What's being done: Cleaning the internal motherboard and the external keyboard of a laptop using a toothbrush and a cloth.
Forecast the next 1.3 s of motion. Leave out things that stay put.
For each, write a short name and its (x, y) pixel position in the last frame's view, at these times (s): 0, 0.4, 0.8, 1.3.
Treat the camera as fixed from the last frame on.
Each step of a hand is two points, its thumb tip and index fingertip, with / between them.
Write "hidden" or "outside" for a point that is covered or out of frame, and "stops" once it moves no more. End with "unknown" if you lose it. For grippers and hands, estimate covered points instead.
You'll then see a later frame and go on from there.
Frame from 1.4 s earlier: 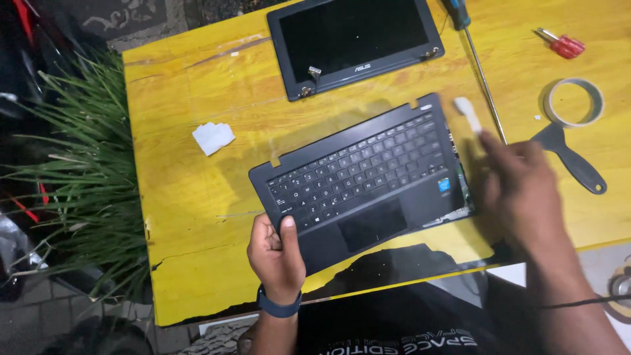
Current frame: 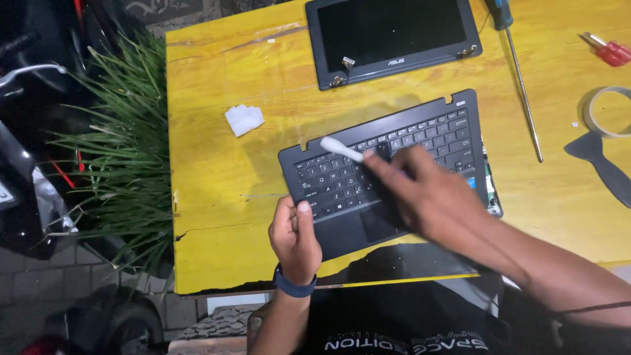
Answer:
white and purple toothbrush: (361, 158) (331, 192) (347, 220) (340, 160)
left hand: (303, 206)/(312, 208) (294, 209)/(308, 213) (275, 221)/(308, 200) (281, 218)/(307, 206)
right hand: (372, 180)/(380, 186) (382, 207)/(331, 181) (359, 212)/(362, 212) (385, 183)/(337, 167)

